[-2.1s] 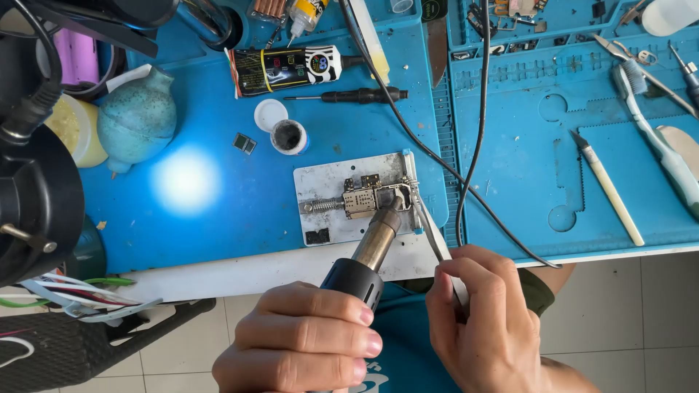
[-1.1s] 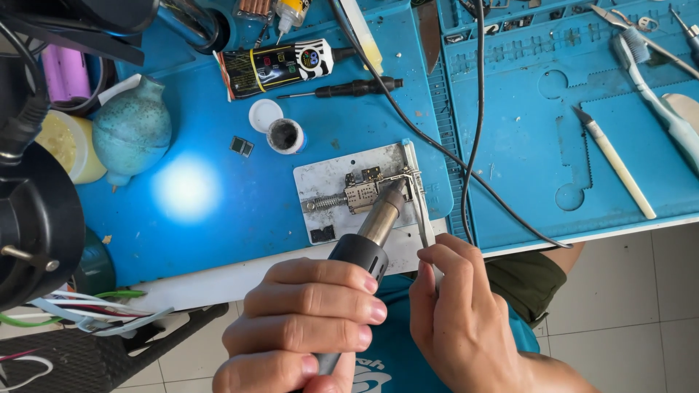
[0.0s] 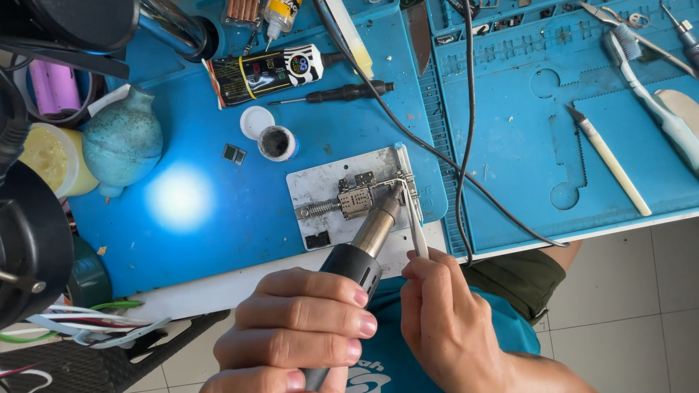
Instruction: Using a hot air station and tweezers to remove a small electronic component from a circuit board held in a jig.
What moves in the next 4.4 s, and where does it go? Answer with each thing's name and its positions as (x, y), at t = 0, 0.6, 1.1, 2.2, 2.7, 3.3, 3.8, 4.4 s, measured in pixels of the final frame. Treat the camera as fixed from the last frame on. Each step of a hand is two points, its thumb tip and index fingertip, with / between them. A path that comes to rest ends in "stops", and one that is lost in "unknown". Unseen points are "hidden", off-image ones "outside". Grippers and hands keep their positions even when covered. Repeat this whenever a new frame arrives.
hot air gun with black handle and metal nozzle: (352, 266) (351, 267) (355, 267) (336, 278) (222, 345) outside (199, 376) (225, 370)
metal tweezers: (417, 231) (416, 232) (416, 233) (426, 239) (365, 293) (272, 268) (334, 309) (428, 304)
metal jig with clamped circuit board: (351, 198) (351, 198) (351, 198) (351, 198) (351, 198) (341, 230) (359, 227) (393, 209)
left hand: (351, 348)/(352, 354) (352, 351)/(352, 349) (346, 344)/(349, 353) (304, 359)/(335, 363) outside outside outside outside
right hand: (409, 281)/(408, 265) (407, 282)/(410, 273) (410, 280)/(413, 276) (431, 290)/(435, 271) (343, 276)/(378, 280) (294, 247)/(309, 274) (321, 278)/(355, 294) (384, 272)/(431, 292)

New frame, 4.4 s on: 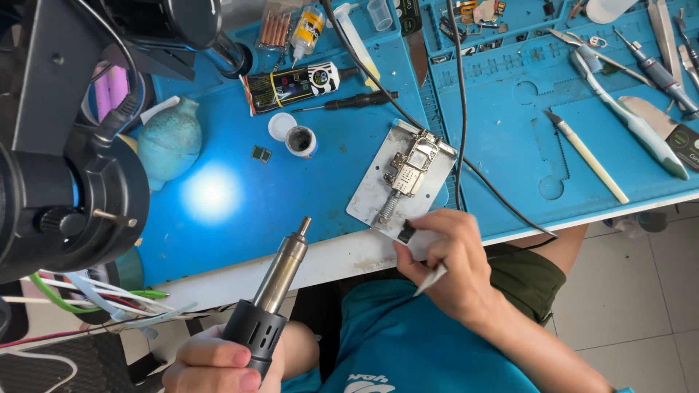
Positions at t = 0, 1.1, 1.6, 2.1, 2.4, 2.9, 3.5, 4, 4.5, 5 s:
hot air gun with black handle and metal nozzle: (256, 326) (308, 296) (273, 202) (278, 203) (281, 215) (280, 211) (289, 210) stops
metal tweezers: (435, 274) (503, 225) (417, 191) (390, 186) (392, 185) (390, 190) (393, 190) (397, 191) stops
metal jig with clamped circuit board: (402, 180) (383, 205) (362, 188) stops
left hand: (251, 385)/outside (272, 374)/(289, 384) (229, 292)/(232, 289) (275, 245)/(269, 269) (279, 252)/(280, 284) (244, 262)/(279, 280) (289, 249)/(292, 277) (297, 250)/(293, 273) stops
right hand: (393, 249)/(437, 263) (434, 243)/(478, 238) (433, 214)/(421, 200) (399, 202)/(394, 176) (401, 205)/(396, 181) (394, 208)/(389, 183) (401, 205)/(397, 186) (408, 201)/(403, 185) (414, 196)/(405, 183) (418, 194)/(407, 184)

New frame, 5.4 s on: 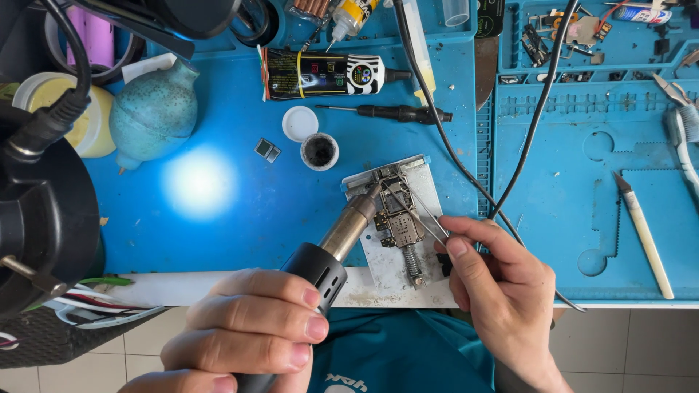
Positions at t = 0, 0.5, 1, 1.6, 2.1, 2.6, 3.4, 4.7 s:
metal tweezers: (440, 233) (441, 232) (442, 233) (443, 233) (443, 232) (443, 232) (444, 233) (464, 242)
left hand: (311, 333)/(300, 356) (317, 325)/(300, 351) (307, 331)/(297, 353) (271, 353)/(295, 351) (246, 367)/(295, 351) (240, 369)/(293, 351) (248, 361)/(294, 351) (288, 339)/(291, 358)
right hand: (458, 244)/(445, 224) (458, 244)/(445, 225) (461, 243)/(447, 224) (462, 242)/(447, 223) (461, 242)/(447, 223) (462, 241)/(446, 223) (463, 242)/(448, 223) (483, 267)/(475, 237)

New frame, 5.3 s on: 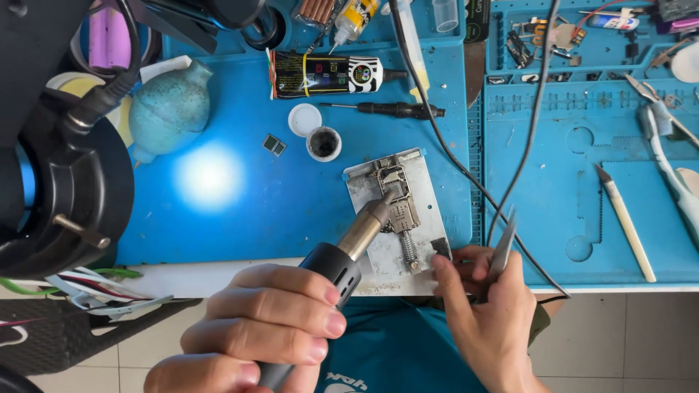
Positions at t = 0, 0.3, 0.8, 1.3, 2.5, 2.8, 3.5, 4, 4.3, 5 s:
hot air gun with black handle and metal nozzle: (331, 267) (320, 297) (345, 306) (306, 305) (293, 254) (289, 255) (288, 259) (291, 261) (288, 263) (260, 288)
metal tweezers: (502, 251) (528, 253) (498, 262) (514, 205) (415, 242) (415, 244) (423, 241) (422, 242) (422, 248) (396, 240)
metal jig with clamped circuit board: (398, 222) (405, 218) (422, 209) (418, 210) (407, 205) stops
left hand: (314, 332)/(254, 360) outside outside (292, 370)/outside (222, 320)/(280, 337) (208, 319)/(279, 334) (224, 328)/(271, 343) (236, 330)/(274, 345) (224, 330)/(271, 344) (229, 332)/(237, 374)
right hand: (439, 262)/(476, 278) (460, 256)/(497, 276) (407, 275)/(482, 265) (439, 262)/(485, 209) (434, 263)/(415, 248) (433, 257)/(413, 244) (444, 251)/(457, 253) (443, 255)/(458, 258) (438, 259)/(452, 254) (403, 271)/(398, 242)

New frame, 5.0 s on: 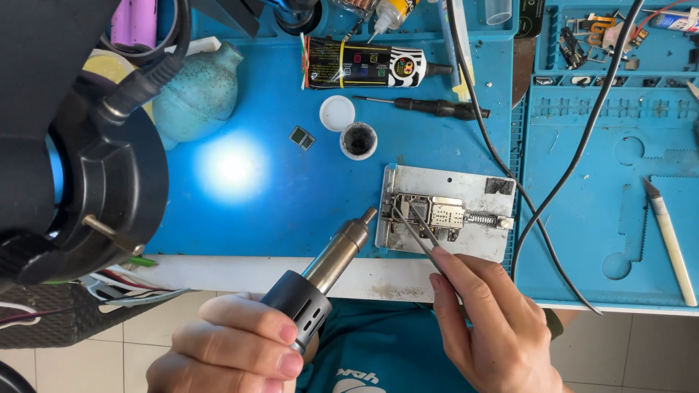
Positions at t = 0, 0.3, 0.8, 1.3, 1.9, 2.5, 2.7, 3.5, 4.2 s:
hot air gun with black handle and metal nozzle: (297, 299) (302, 294) (315, 288) (339, 285) (358, 279) (368, 273) (367, 273) (370, 273) (356, 278)
left hand: (267, 348)/(273, 392) (251, 362)/(281, 383) (228, 366)/(291, 379) (286, 376)/(332, 374) (332, 373)/(362, 367) (343, 365)/(373, 361) (344, 369)/(372, 362) (343, 366)/(374, 363) (305, 375)/(352, 370)
right hand: (440, 284)/(437, 252) (434, 286)/(430, 259) (440, 281)/(429, 256) (440, 284)/(430, 257) (436, 282)/(430, 258) (435, 281)/(428, 259) (434, 282)/(429, 260) (435, 283)/(426, 259) (442, 295)/(435, 267)

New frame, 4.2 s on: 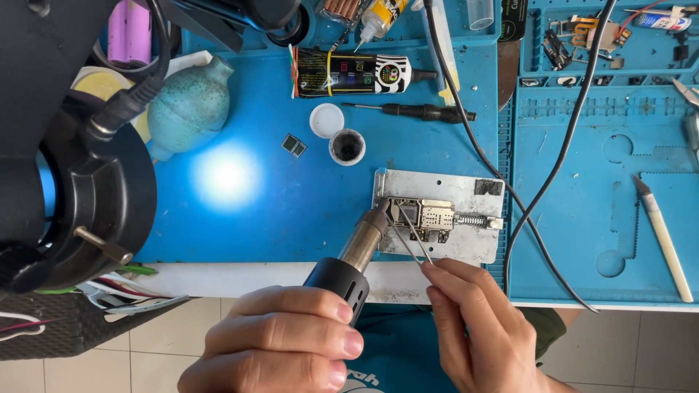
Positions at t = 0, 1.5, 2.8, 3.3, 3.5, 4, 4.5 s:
hot air gun with black handle and metal nozzle: (337, 283) (366, 280) (357, 285) (359, 285) (361, 284) (355, 283) (355, 281)
left hand: (283, 377)/(336, 372) (350, 383)/(369, 365) (310, 389)/(358, 373) (306, 392)/(360, 367) (322, 389)/(359, 368) (319, 386)/(353, 367) (325, 381)/(354, 364)
right hand: (433, 298)/(426, 270) (452, 289)/(475, 295) (450, 289)/(475, 300) (448, 290)/(476, 302) (449, 289)/(477, 302) (447, 291)/(475, 303) (443, 293)/(474, 307)

